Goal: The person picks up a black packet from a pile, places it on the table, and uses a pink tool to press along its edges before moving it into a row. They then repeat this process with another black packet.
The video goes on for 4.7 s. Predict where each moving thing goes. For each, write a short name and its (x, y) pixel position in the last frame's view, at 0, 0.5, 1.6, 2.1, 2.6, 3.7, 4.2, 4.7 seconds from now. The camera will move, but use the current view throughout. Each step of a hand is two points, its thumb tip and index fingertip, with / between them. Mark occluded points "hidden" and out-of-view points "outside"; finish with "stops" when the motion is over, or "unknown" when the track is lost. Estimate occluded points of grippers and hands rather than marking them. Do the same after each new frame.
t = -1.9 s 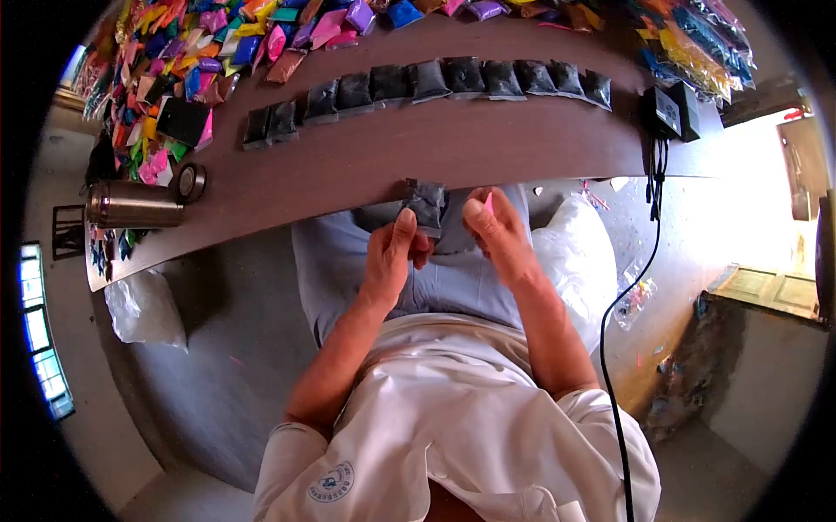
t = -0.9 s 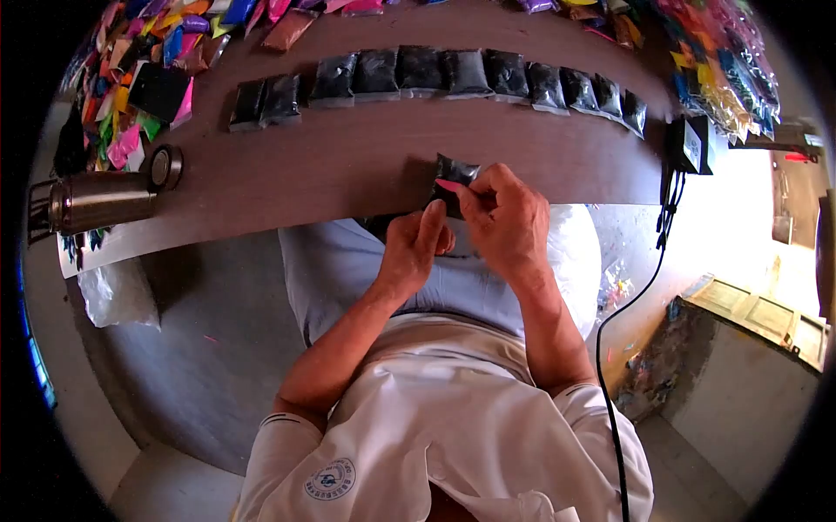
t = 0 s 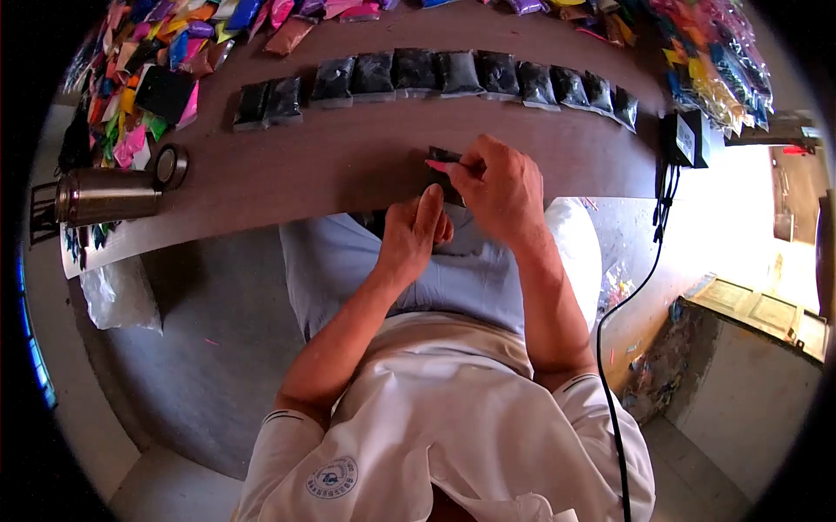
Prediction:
pink tool: (438, 166) (466, 140) (468, 167) (446, 189) (490, 145) (504, 155) (485, 178) (683, 141)
black packet: (445, 175) (443, 182) (445, 189) (445, 180) (444, 177) (431, 188) (469, 187) (671, 137)
left hand: (438, 184)/(432, 229) (439, 188)/(431, 232) (428, 202)/(454, 237) (441, 195)/(453, 234) (443, 193)/(448, 235) (422, 200)/(428, 242) (471, 203)/(472, 240) (373, 169)/(371, 212)
right hand: (458, 167)/(473, 169) (477, 145)/(488, 144) (466, 184)/(466, 193) (464, 194)/(478, 200) (502, 149)/(518, 163) (508, 170)/(523, 181) (487, 190)/(487, 199) (676, 147)/(680, 147)

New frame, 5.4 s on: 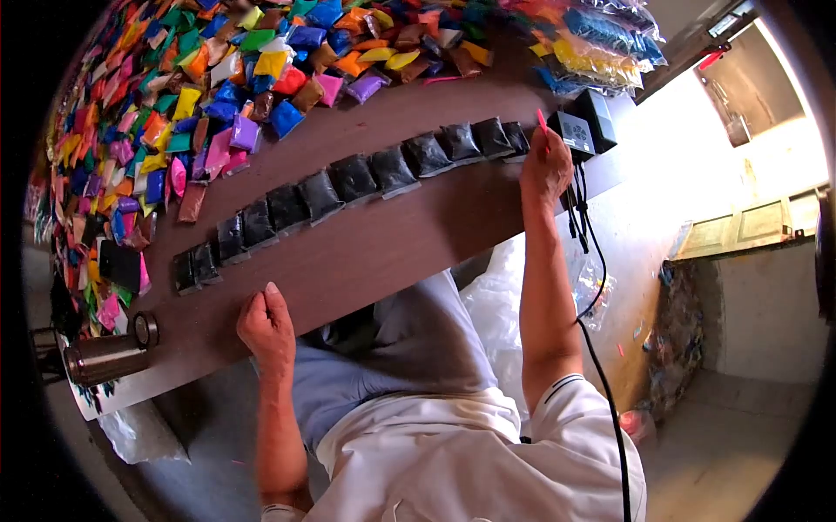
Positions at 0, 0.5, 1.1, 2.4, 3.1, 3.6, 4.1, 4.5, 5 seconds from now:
pink tool: (542, 121) (509, 127) (490, 129) (326, 183) (234, 241) (230, 240) (196, 302) (179, 256) (277, 235)
black packet: (517, 138) (514, 135) (502, 129) stops
black packet: (231, 239) (231, 239) (231, 239) (231, 239) (231, 239) (231, 226) (236, 214) stops
left hand: (271, 287)/(274, 302) (274, 287)/(279, 304) (274, 291)/(277, 305) (274, 294)/(274, 316) (273, 298)/(272, 317) (275, 299)/(273, 320) (281, 303)/(277, 305) (284, 304)/(279, 309) (279, 300)/(276, 322)
right hand: (538, 131)/(543, 129) (495, 134)/(515, 126) (470, 131)/(490, 122) (314, 189)/(335, 161) (229, 246)/(234, 209) (231, 244)/(228, 214) (198, 297)/(187, 278) (182, 262)/(178, 249) (277, 243)/(282, 230)

